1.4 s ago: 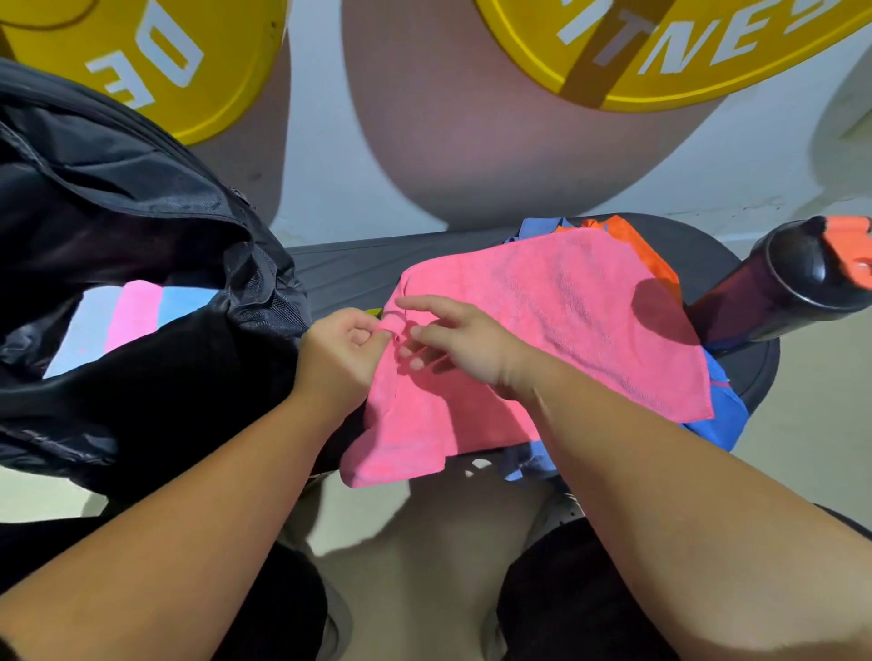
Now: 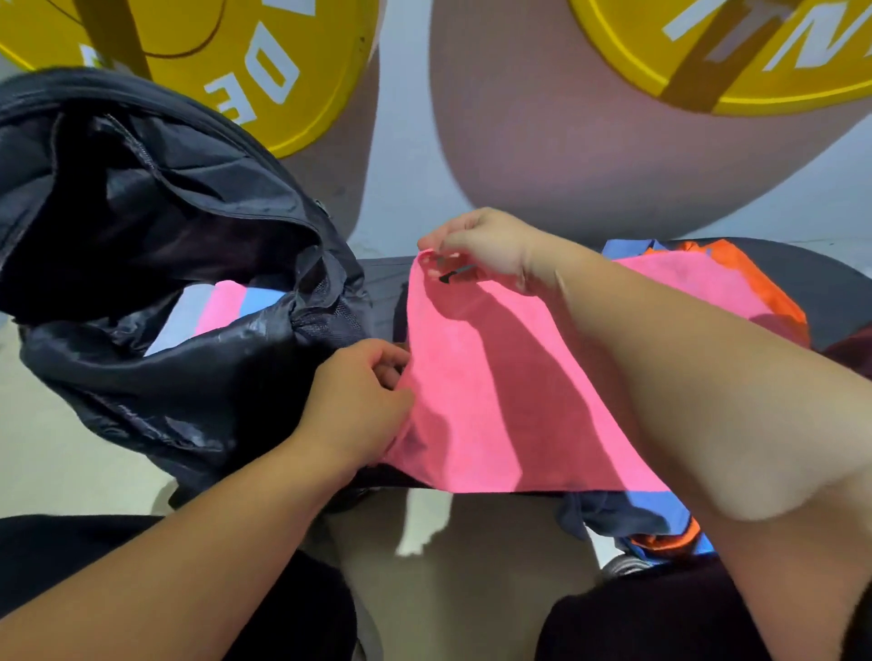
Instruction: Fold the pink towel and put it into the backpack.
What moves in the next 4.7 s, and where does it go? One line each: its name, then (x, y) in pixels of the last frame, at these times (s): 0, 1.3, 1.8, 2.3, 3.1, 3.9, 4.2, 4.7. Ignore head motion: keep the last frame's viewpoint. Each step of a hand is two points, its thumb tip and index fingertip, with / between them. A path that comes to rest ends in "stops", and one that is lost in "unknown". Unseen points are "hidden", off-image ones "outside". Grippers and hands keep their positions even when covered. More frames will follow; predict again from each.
pink towel: (545, 375) (593, 371) (611, 386) (609, 369) (507, 382) (509, 380) (510, 379) (527, 367)
left hand: (394, 395)/(414, 368) (587, 456)/(582, 462) (561, 418)/(546, 430) (512, 434)/(477, 452) (407, 412)/(411, 411) (519, 484)/(516, 461) (508, 480)/(516, 463) (546, 455)/(540, 459)
right hand: (438, 258)/(423, 253) (589, 275)/(572, 256) (598, 278)/(600, 260) (484, 347)/(475, 331) (412, 335)/(411, 310) (526, 341)/(525, 319) (520, 339)/(529, 325) (566, 264)/(549, 264)

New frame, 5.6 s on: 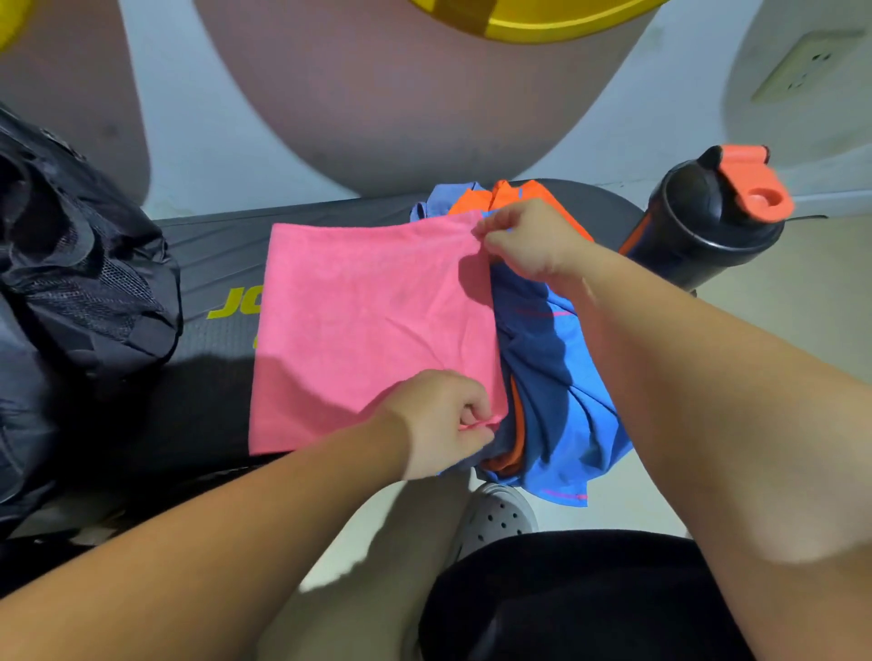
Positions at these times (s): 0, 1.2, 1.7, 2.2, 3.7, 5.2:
pink towel: (379, 327) (388, 343) (392, 343) (390, 340) (366, 352) (355, 360)
left hand: (488, 431)/(483, 426) (332, 254)/(320, 226) (303, 237)/(294, 227) (281, 230)/(281, 209) (239, 389)/(236, 395) (293, 371)/(287, 309)
right hand: (492, 242)/(474, 242) (439, 235)/(442, 233) (478, 220)/(474, 219) (469, 212)/(462, 195) (498, 377)/(486, 365) (359, 369)/(391, 312)

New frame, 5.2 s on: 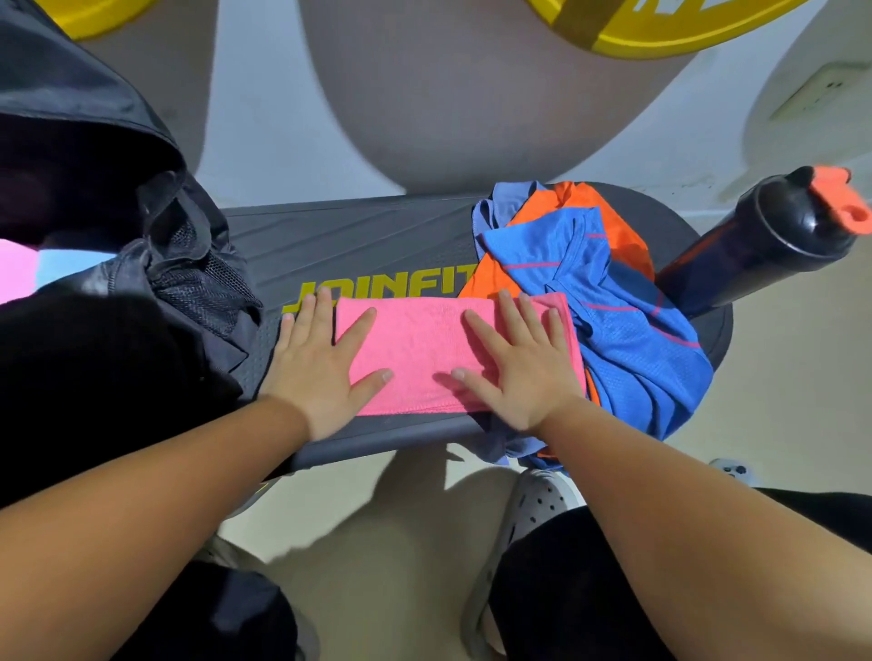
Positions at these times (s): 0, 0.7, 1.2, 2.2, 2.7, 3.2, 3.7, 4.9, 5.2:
pink towel: (443, 354) (446, 357) (451, 356) (430, 342) (503, 351) (505, 354) (494, 345) (430, 345) (427, 348)
left hand: (385, 366)/(367, 304) (371, 365)/(368, 316) (356, 368)/(377, 331) (340, 347)/(345, 298) (504, 350)/(510, 299) (478, 323)/(481, 300) (494, 368)/(464, 311) (407, 361)/(396, 281) (401, 338)/(402, 308)
right hand: (457, 364)/(471, 308) (419, 376)/(444, 299) (423, 372)/(440, 313) (388, 364)/(409, 309) (585, 336)/(574, 335) (528, 337)/(521, 299) (522, 373)/(523, 295) (446, 353)/(449, 276) (447, 349)/(450, 286)

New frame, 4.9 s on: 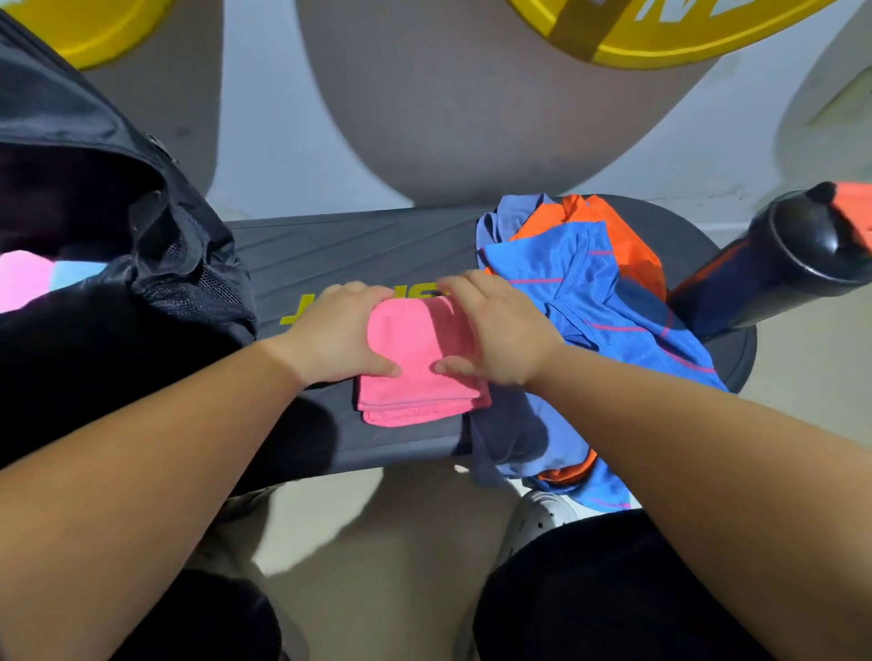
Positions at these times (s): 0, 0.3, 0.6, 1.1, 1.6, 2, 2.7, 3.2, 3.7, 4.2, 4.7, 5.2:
pink towel: (422, 361) (421, 364) (424, 370) (425, 390) (426, 394) (383, 364) outside outside (119, 266) (125, 281) (121, 287) (129, 303)
left hand: (399, 376)/(393, 295) (393, 353)/(396, 322) (409, 380)/(387, 348) (414, 408)/(405, 373) (423, 405)/(456, 380) (370, 368)/(420, 330) outside outside (106, 292)/(143, 277) (106, 310)/(125, 281) (121, 324)/(130, 252) (123, 341)/(140, 255)
right hand: (437, 370)/(444, 292) (441, 365)/(448, 301) (438, 372)/(445, 321) (435, 404)/(428, 331) (442, 395)/(446, 297) (416, 363)/(427, 268) outside outside (115, 224)/(9, 29) (104, 272)/(46, 67) outside/(68, 84) (56, 343)/(103, 103)

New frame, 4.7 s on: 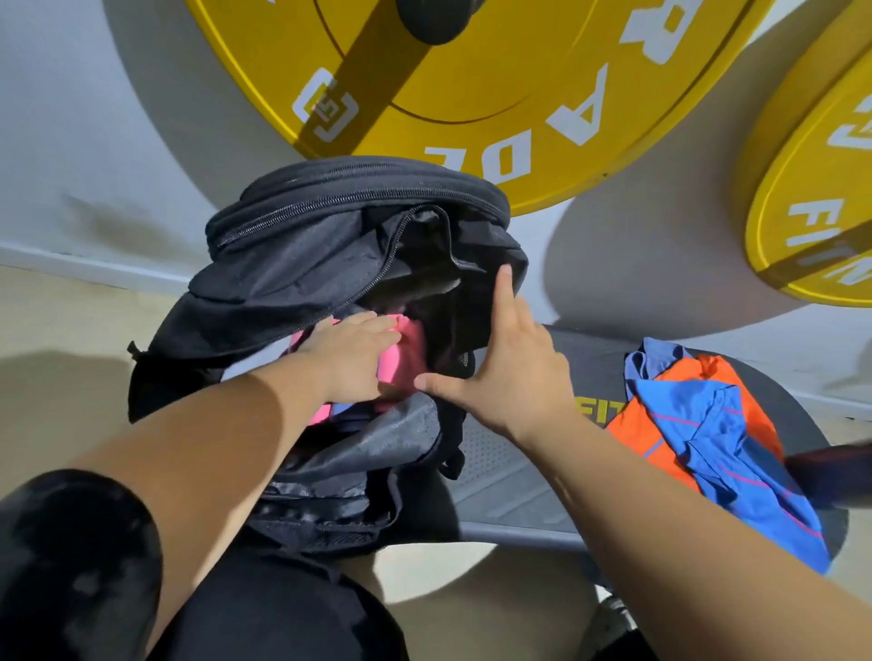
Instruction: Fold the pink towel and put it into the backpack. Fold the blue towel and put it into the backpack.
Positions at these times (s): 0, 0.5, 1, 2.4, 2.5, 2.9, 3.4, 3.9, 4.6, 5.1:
blue towel: (654, 360) (654, 360) (654, 360) (654, 360) (654, 360) (654, 360) (727, 518) (838, 371) outside outside
left hand: (399, 388)/(403, 330) (398, 402)/(415, 337) (405, 389)/(411, 339) (670, 497)/(665, 457) (674, 459)/(664, 427) (650, 387)/(650, 360) (668, 349)/(675, 338) (735, 299)/(757, 286) (789, 284)/(818, 291) (862, 283)/outside
right hand: (413, 385)/(502, 263) (436, 418)/(516, 277) (454, 426)/(519, 290) (720, 515)/(721, 477) (717, 503)/(715, 474) (692, 483)/(695, 429) (675, 475)/(697, 412) (694, 448)/(733, 398) (732, 434)/(729, 393) (785, 416)/(793, 438)

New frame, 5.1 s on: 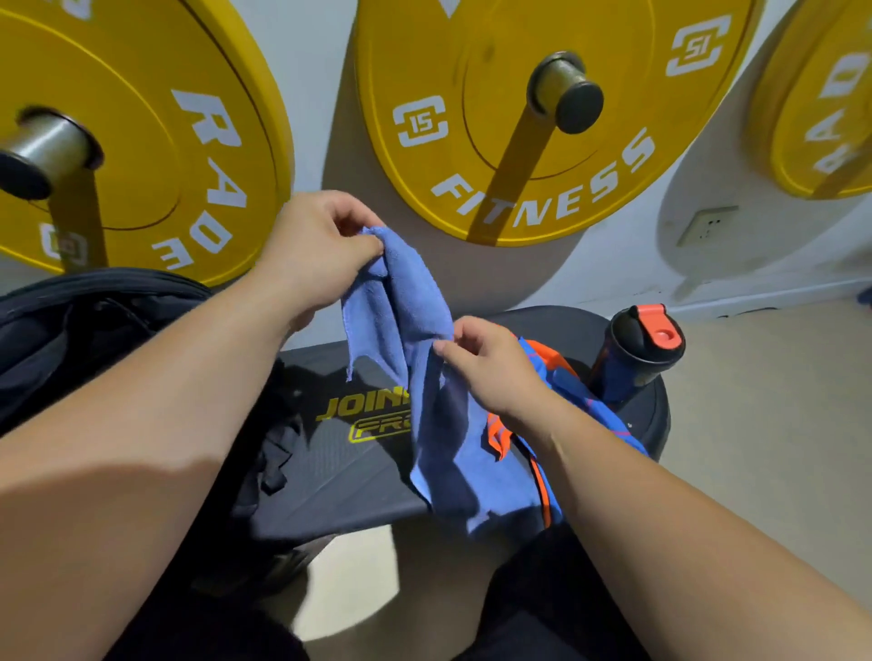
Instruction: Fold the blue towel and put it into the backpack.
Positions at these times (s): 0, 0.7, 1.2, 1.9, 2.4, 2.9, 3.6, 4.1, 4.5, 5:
blue towel: (436, 382) (397, 469) (375, 412) (370, 450) (377, 451) (440, 492) (445, 422) (450, 420) (448, 417) (461, 414)
left hand: (369, 243)/(385, 237) (386, 328)/(384, 334) (255, 329)/(261, 339) (358, 346)/(355, 354) (303, 350)/(291, 365) (364, 404)/(352, 414) (386, 352)/(380, 358) (391, 370)/(377, 341) (393, 450)/(357, 400) (369, 484)/(337, 471)
right hand: (438, 345)/(453, 359) (400, 366)/(407, 348) (447, 370)/(466, 371) (435, 395)/(449, 394) (541, 398)/(554, 406) (579, 349)/(579, 347) (544, 322)/(538, 321) (463, 382)/(479, 350) (452, 377)/(463, 348) (396, 461)/(391, 424)

